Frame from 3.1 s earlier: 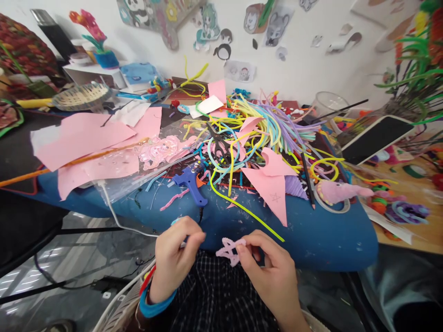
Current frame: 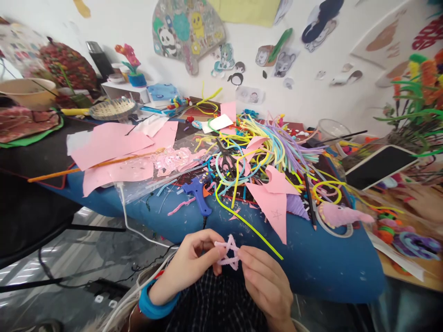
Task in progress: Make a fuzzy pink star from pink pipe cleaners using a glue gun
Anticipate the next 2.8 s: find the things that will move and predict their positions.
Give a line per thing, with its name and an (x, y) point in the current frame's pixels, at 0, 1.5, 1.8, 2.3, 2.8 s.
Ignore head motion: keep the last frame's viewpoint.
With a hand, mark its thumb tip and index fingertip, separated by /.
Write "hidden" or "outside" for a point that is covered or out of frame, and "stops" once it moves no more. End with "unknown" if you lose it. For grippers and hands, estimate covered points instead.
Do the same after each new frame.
pink pipe cleaner star: (229, 253) (212, 245) (201, 244) (183, 241) (180, 227)
blue glue gun: (196, 193) (196, 193) (196, 193) (195, 192) (237, 204)
left hand: (229, 248)/(225, 253) (211, 248)/(219, 243) (204, 247)/(211, 243) (187, 240)/(194, 237) (180, 226)/(187, 222)
right hand: (247, 271)/(241, 274) (220, 257)/(216, 261) (228, 235)/(222, 235) (200, 204)/(203, 194) (231, 209)/(221, 198)

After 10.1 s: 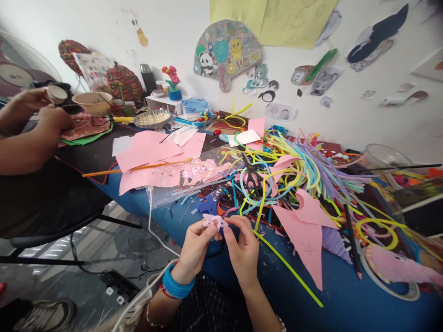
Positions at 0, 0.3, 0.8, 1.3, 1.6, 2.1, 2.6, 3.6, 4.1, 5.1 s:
pink pipe cleaner star: (215, 223) (216, 225) (227, 229) (229, 228) (232, 230) (235, 231) (248, 230) (255, 240) (256, 244) (255, 248)
left hand: (217, 224)/(216, 235) (221, 228)/(221, 233) (219, 236)/(220, 237) (221, 229)/(221, 242) (222, 235)/(225, 244) (227, 241)/(230, 244) (221, 237)/(226, 241) (251, 247)/(248, 256) (251, 249)/(249, 262) (247, 249)/(244, 264)
right hand: (227, 228)/(224, 224) (223, 230)/(222, 230) (235, 243)/(229, 238) (238, 241)/(232, 238) (236, 241)/(235, 245) (239, 240)/(240, 237) (253, 235)/(250, 243) (260, 250)/(258, 258) (261, 254)/(261, 259) (258, 253)/(258, 257)

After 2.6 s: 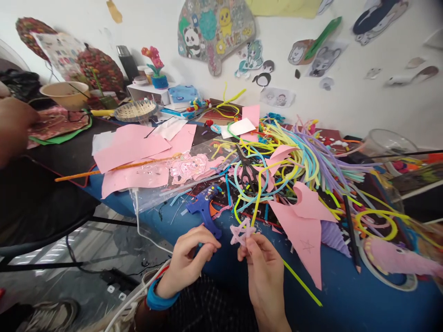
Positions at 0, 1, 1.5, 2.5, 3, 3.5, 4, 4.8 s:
pink pipe cleaner star: (242, 232) (249, 244) (250, 250) (249, 255) (251, 259) (248, 259) (249, 258) (260, 265)
left hand: (212, 244)/(217, 248) (245, 255)/(242, 263) (245, 256)/(243, 270) (241, 256)/(238, 273) (237, 266)/(239, 259) (243, 260)/(239, 272) (236, 258)/(237, 251) (254, 284)/(259, 269)
right hand: (247, 238)/(245, 246) (255, 256)/(253, 265) (256, 261)/(256, 268) (253, 261)/(252, 265) (257, 264)/(256, 272) (253, 264)/(253, 273) (254, 265)/(256, 272) (276, 285)/(266, 273)

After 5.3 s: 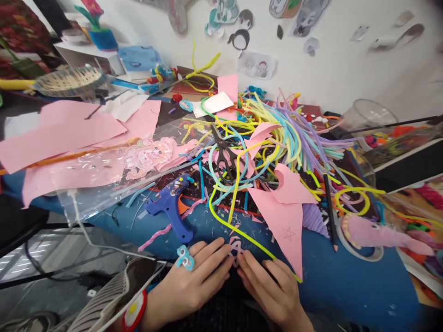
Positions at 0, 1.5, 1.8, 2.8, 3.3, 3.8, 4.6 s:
pink pipe cleaner star: (235, 250) (236, 248) (236, 247) (256, 280) (263, 320) (259, 320) (256, 325)
left hand: (223, 271)/(233, 262) (226, 257)/(237, 247) (222, 256)/(236, 245) (253, 291)/(244, 300) (264, 331)/outside (259, 322)/outside (249, 317)/(248, 323)
right hand: (245, 267)/(237, 261) (242, 256)/(238, 243) (241, 256)/(240, 243) (268, 282)/(275, 299) (271, 293)/(273, 303) (280, 307)/(288, 311) (273, 323)/(269, 297)

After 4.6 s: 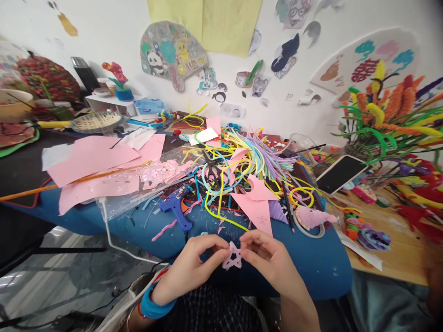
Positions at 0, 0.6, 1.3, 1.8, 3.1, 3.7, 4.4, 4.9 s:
pink pipe cleaner star: (233, 256) (239, 256) (240, 246) (242, 237) (220, 187) (215, 192) (222, 231) (233, 258)
blue glue gun: (174, 208) (171, 206) (137, 168) (146, 174) stops
long pink pipe cleaner: hidden hidden hidden hidden (282, 148) (311, 140) hidden hidden
left hand: (229, 251)/(229, 259) (190, 223)/(178, 206) (148, 186)/(143, 171) (206, 198)/(208, 191) (223, 183)/(220, 187) (219, 190)/(219, 196) (222, 226)/(223, 240) (235, 255)/(226, 245)
right hand: (240, 250)/(240, 243) (247, 254)/(248, 248) unknown

